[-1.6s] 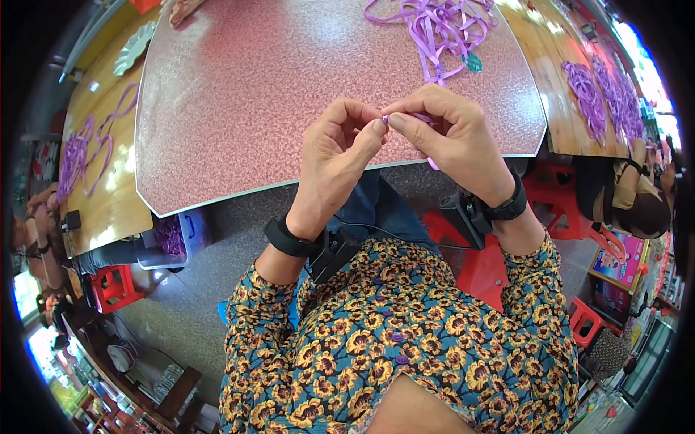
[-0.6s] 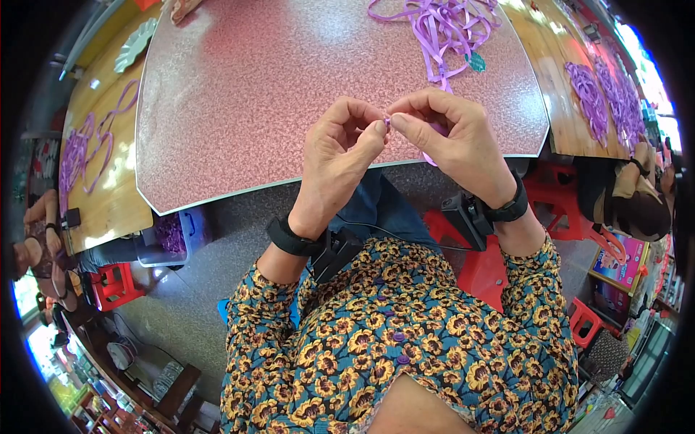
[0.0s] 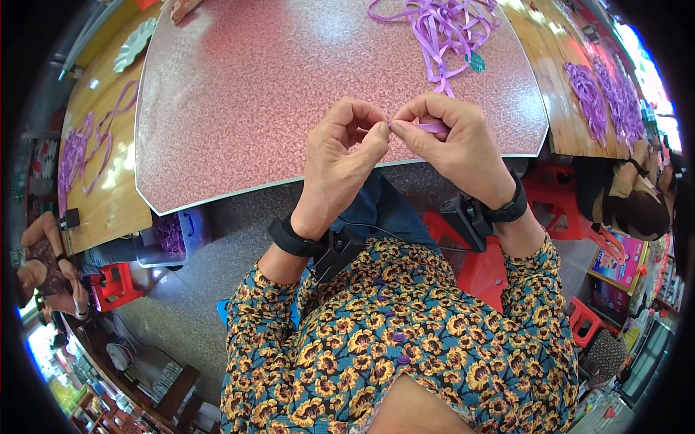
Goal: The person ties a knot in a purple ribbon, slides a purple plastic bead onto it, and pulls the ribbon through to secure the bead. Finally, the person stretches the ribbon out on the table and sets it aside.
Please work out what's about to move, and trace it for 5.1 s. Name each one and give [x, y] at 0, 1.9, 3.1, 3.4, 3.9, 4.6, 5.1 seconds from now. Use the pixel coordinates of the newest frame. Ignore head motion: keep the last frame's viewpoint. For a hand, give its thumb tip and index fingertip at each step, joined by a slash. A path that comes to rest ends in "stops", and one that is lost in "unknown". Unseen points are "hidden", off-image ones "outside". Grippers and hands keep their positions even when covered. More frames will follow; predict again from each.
purple satin ribbon: [391, 126] [391, 126] [397, 124] [390, 140] [385, 177] [431, 85] [380, 112]
left hand: [385, 125]/[382, 120] [382, 129]/[380, 125] [393, 127]/[381, 122] [387, 150]/[381, 141] [370, 181]/[370, 173] [325, 81]/[326, 85] [258, 137]/[263, 136]

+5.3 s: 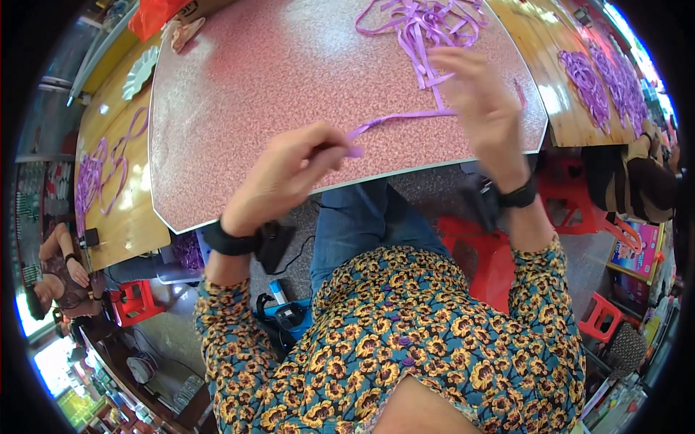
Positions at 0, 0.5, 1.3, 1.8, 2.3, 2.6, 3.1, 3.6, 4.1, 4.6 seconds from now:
purple satin ribbon: [380, 119] [363, 143] [412, 171] [384, 128] [380, 137] [381, 133] [378, 137] [373, 132] [378, 129] [371, 124]
left hand: [336, 158]/[341, 151] [335, 159]/[338, 156] [370, 166]/[374, 154] [364, 149]/[364, 140] [365, 138]/[363, 137] [373, 142]/[370, 136] [366, 142]/[362, 139] [371, 141]/[368, 128] [371, 135]/[374, 120] [349, 127]/[350, 107]
right hand: [453, 86]/[444, 58] [384, 135]/[384, 133] [380, 130]/[380, 140] [386, 123]/[376, 119] [382, 139]/[374, 130] [384, 136]/[379, 127] [380, 141]/[377, 134] [383, 130]/[377, 136] [387, 122]/[379, 133] [385, 119]/[380, 131]

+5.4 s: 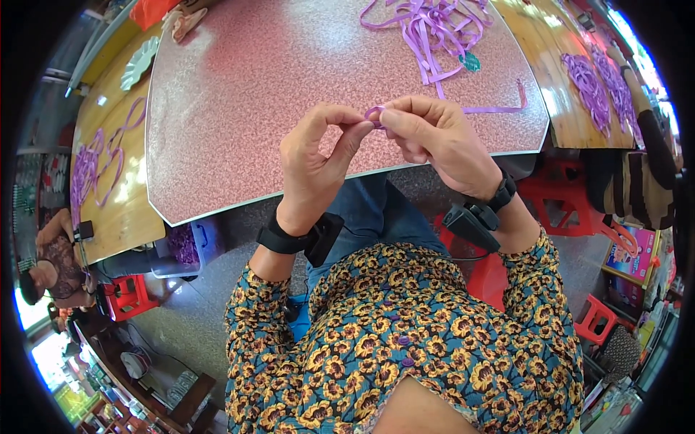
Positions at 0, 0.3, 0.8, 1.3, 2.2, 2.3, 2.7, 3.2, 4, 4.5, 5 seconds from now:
purple satin ribbon: [375, 116] [376, 121] [379, 125] [383, 127] [384, 132] [383, 132] [380, 135] [375, 133] [371, 132] [366, 136] [364, 133]
left hand: [367, 128]/[359, 117] [366, 128]/[364, 119] [370, 130]/[370, 124] [373, 131]/[372, 126] [374, 134]/[371, 129] [373, 135]/[371, 129] [371, 139]/[368, 132] [369, 139]/[365, 136] [366, 139]/[363, 137] [362, 142]/[360, 139] [359, 142]/[358, 137]
right hand: [391, 116]/[376, 121] [394, 127]/[383, 119] [397, 128]/[389, 123] [399, 132]/[390, 124] [400, 136]/[391, 131] [396, 137]/[388, 131] [391, 137]/[387, 134] [384, 137]/[378, 129] [385, 133]/[383, 127] [377, 138]/[375, 132] [374, 137]/[370, 129]

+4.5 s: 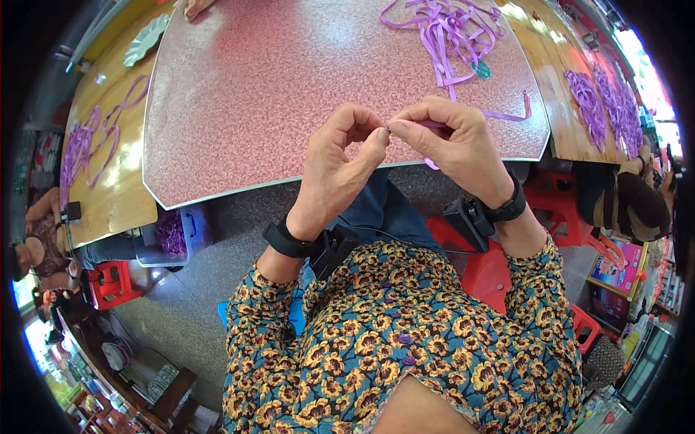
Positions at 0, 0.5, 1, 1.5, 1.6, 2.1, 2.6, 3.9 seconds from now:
purple satin ribbon: [388, 127] [386, 124] [394, 127] [394, 124] [393, 124] [401, 137] [431, 131] [413, 131]
left hand: [383, 132]/[380, 130] [380, 132]/[378, 128] [384, 131]/[383, 125] [381, 131]/[381, 121] [380, 130]/[381, 120] [387, 147]/[389, 136] [346, 118]/[357, 102] [398, 147]/[405, 119]
right hand: [400, 129]/[396, 124] [397, 128]/[392, 121] [409, 126]/[407, 126] [408, 124]/[406, 124] [408, 124]/[405, 125] [412, 134]/[416, 137] [435, 115]/[433, 123] [414, 137]/[410, 126]

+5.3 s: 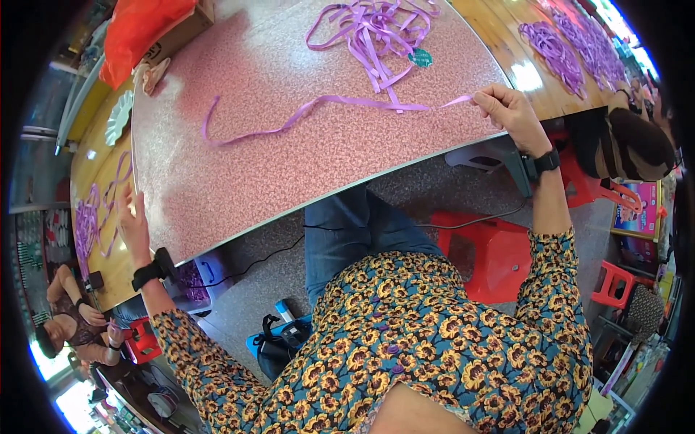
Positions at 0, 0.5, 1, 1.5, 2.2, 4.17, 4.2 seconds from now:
purple satin ribbon: [324, 99] [325, 121] [355, 122] [367, 105] [346, 95] [357, 146] [357, 144]
left hand: [141, 193]/[136, 185] [458, 172]/[461, 132] [450, 125]/[479, 112] [286, 100]/[309, 84] [186, 132]/[195, 114] [358, 160]/[356, 163] [356, 159]/[354, 162]
right hand: [477, 98]/[474, 105] [472, 131]/[465, 135] [460, 156]/[470, 133] [522, 144]/[526, 127] [607, 137]/[602, 119] [375, 146]/[363, 134] [376, 144]/[364, 133]

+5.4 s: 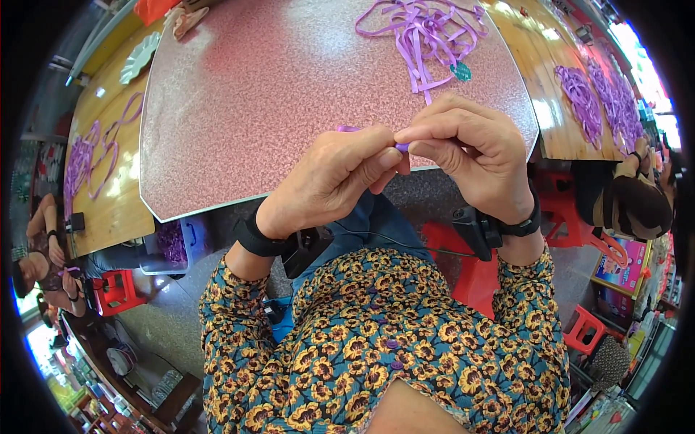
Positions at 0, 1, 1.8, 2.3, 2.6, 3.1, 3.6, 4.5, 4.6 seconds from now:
purple satin ribbon: [402, 146] [409, 138] [412, 150] [401, 158] [401, 131] [406, 147] [411, 157] [405, 151] [401, 149]
left hand: [400, 156]/[400, 167] [403, 149]/[400, 158] [409, 169]/[399, 168] [403, 171]/[391, 192] [399, 145]/[400, 158] [396, 163]/[393, 142] [406, 165]/[405, 165] [405, 167]/[396, 152] [403, 164]/[393, 151]
right hand: [415, 149]/[407, 136] [431, 139]/[413, 128] [421, 153]/[416, 135] [407, 164]/[406, 147] [410, 135]/[401, 125] [419, 152]/[410, 135] [418, 169]/[419, 145] [425, 132]/[416, 161] [415, 137]/[414, 162]

